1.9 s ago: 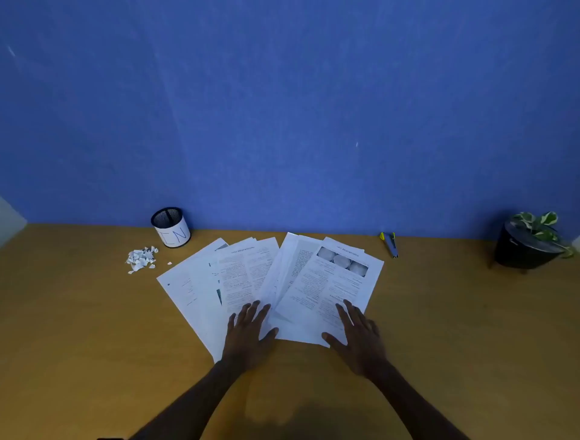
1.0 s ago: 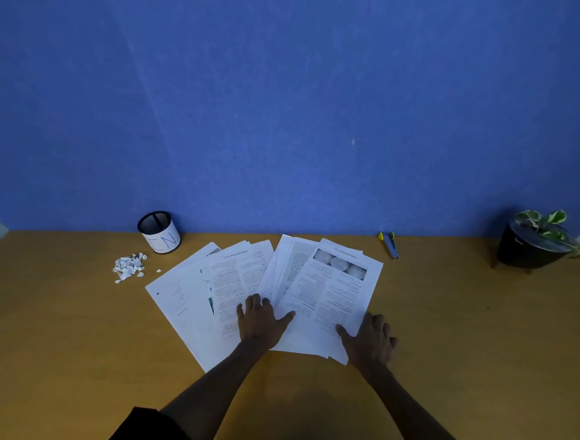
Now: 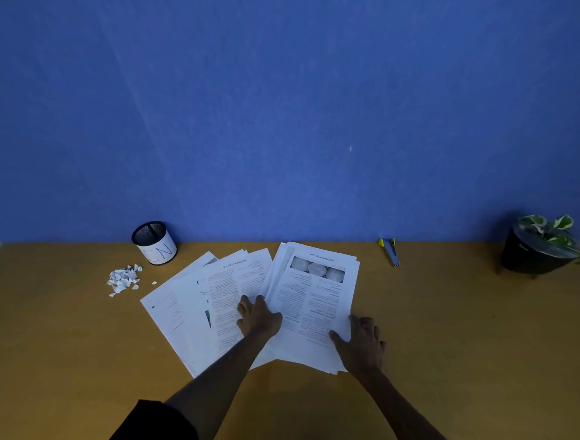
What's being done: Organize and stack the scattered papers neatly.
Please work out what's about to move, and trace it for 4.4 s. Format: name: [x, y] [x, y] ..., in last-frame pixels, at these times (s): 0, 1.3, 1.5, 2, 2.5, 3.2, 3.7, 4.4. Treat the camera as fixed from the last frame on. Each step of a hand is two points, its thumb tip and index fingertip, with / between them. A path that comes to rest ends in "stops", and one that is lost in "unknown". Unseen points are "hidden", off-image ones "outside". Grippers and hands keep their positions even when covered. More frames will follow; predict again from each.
stack of printed papers with photo page: [313, 305] [317, 280] [315, 273] [313, 295] [316, 292] [310, 288] [313, 294] [316, 290]
left hand: [279, 310]/[265, 297] [282, 298]/[279, 280] [284, 297]/[281, 276] [287, 270]/[285, 257] [294, 273]/[288, 259] [279, 279]/[278, 270] [237, 297]/[239, 305] [235, 325]/[190, 326]
right hand: [330, 329]/[351, 316] [347, 284]/[341, 281] [344, 275]/[341, 271] [339, 276]/[342, 275] [343, 285]/[346, 280] [345, 293]/[340, 288] [350, 294]/[345, 288] [352, 292]/[348, 286]

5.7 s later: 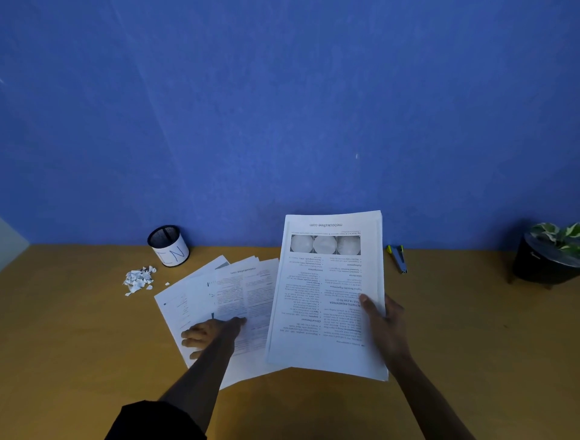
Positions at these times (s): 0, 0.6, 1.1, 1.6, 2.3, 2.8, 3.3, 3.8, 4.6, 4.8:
stack of printed papers with photo page: [329, 293] [327, 296] [325, 294] [326, 290] [317, 286] [310, 277] [309, 273] [312, 294] [317, 298] [317, 297]
small pile of printed text pages: [246, 313] [245, 315] [245, 317] [243, 321] [249, 289] [249, 275] hidden hidden hidden hidden
left hand: [244, 316]/[188, 322] [243, 320]/[208, 314] [244, 318]/[202, 314] [236, 327]/[223, 320] [256, 290]/[256, 283] [270, 281]/[274, 272] [280, 268]/[282, 259] [293, 284]/[288, 270] [296, 281]/[290, 268] [298, 285]/[291, 274]
right hand: [364, 297]/[359, 293] [363, 299]/[358, 296] [359, 296]/[354, 293] [360, 293]/[355, 290] [352, 288]/[348, 283] [346, 279]/[350, 267] [341, 277]/[340, 266] [334, 283]/[339, 278] [343, 287]/[346, 287] [341, 294]/[343, 293]

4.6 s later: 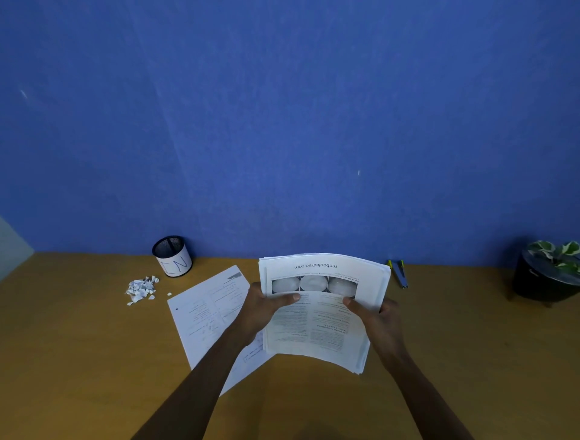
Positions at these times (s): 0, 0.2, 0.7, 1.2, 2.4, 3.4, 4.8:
stack of printed papers with photo page: [319, 310] [320, 309] [312, 295] [324, 292] [326, 284] [326, 278] [310, 282]
white sheet with handwritten notes: [217, 322] [217, 322] [217, 322] [217, 322] [215, 329] [257, 342] hidden
left hand: [299, 292]/[293, 279] [301, 297]/[294, 286] [291, 286]/[289, 280] [254, 309]/[261, 307] [254, 323]/[262, 305] [272, 264]/[281, 252] [289, 281]/[291, 271]
right hand: [345, 300]/[348, 299] [343, 307]/[345, 305] [349, 309]/[343, 303] [358, 303]/[354, 298] [359, 298]/[354, 294] [360, 295]/[359, 285] [334, 292]/[340, 278]

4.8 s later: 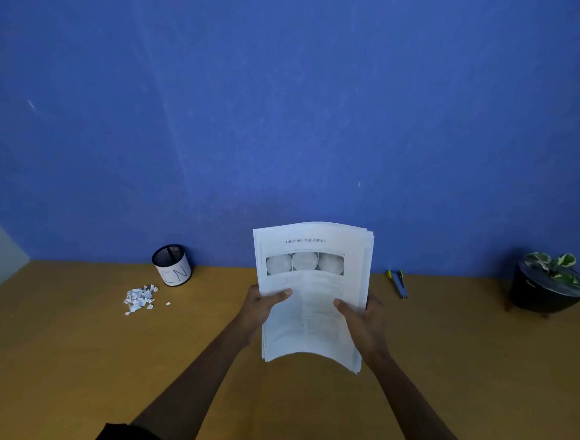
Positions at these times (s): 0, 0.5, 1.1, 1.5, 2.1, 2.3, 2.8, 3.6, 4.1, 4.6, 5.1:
stack of printed papers with photo page: [312, 292] [315, 308] [317, 314] [319, 313] [320, 316] [315, 308] [282, 274] [293, 274] [307, 273] [310, 290] [306, 310]
left hand: [291, 291]/[293, 281] [296, 292]/[293, 277] [298, 297]/[296, 284] [300, 285]/[299, 268] [301, 298]/[302, 285] [292, 291]/[292, 284] [253, 275]/[264, 271] [266, 273]/[268, 274] [238, 270]/[242, 263] [261, 303]/[265, 296] [266, 332]/[263, 317]
right hand: [336, 302]/[342, 288] [342, 293]/[350, 286] [339, 305]/[343, 303] [345, 291]/[350, 282] [340, 310]/[344, 307] [339, 314]/[341, 310] [342, 320]/[342, 310] [338, 302]/[335, 291] [357, 294]/[356, 287] [355, 305]/[351, 296] [346, 329]/[346, 321]

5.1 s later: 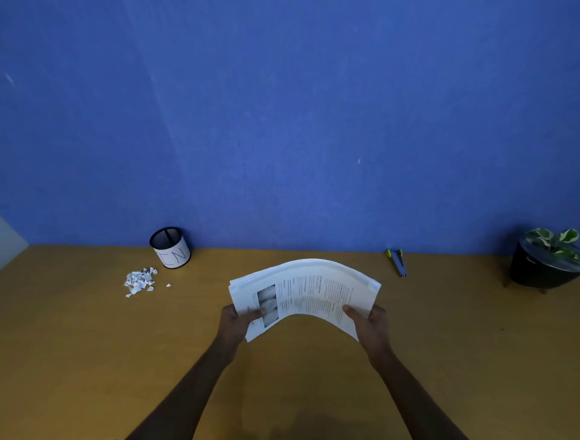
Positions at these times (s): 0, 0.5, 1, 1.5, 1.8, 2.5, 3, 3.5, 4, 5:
stack of printed papers with photo page: [305, 289] [304, 290] [309, 289] [317, 280] [315, 267] [313, 259] [310, 274] [310, 277] [310, 272] [301, 279]
left hand: [266, 311]/[262, 297] [266, 307]/[263, 298] [258, 283]/[260, 279] [271, 254]/[273, 250] [261, 249]/[244, 234] [286, 261]/[291, 253] [289, 276]/[287, 267] [286, 280]/[286, 272] [288, 274]/[290, 268] [243, 186]/[257, 180]
right hand: [345, 307]/[346, 299] [346, 308]/[347, 300] [354, 280]/[362, 267] [338, 257]/[334, 258] [351, 251]/[347, 246] [343, 270]/[340, 264] [341, 286]/[341, 277] [340, 288]/[336, 283] [345, 278]/[339, 276] [339, 272]/[331, 264]

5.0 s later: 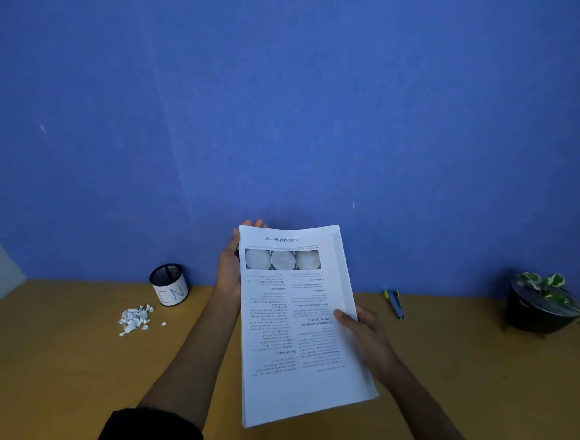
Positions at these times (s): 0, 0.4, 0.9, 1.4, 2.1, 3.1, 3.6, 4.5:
stack of printed papers with photo page: [299, 319] [305, 319] [294, 298] [294, 303] [306, 337] [311, 307] [311, 315] [289, 285]
left hand: [246, 227]/[259, 223] [266, 241]/[283, 245] [246, 263]/[250, 258] [237, 287]/[231, 287] [305, 288]/[302, 275] [285, 295]/[289, 286] [287, 312]/[288, 304] [266, 291]/[264, 282]
right hand: [336, 313]/[328, 304] [341, 308]/[333, 301] [354, 311]/[354, 305] [349, 307]/[343, 300] [354, 288]/[348, 293] [342, 304]/[337, 304] [333, 324]/[334, 316] [340, 330]/[339, 320]

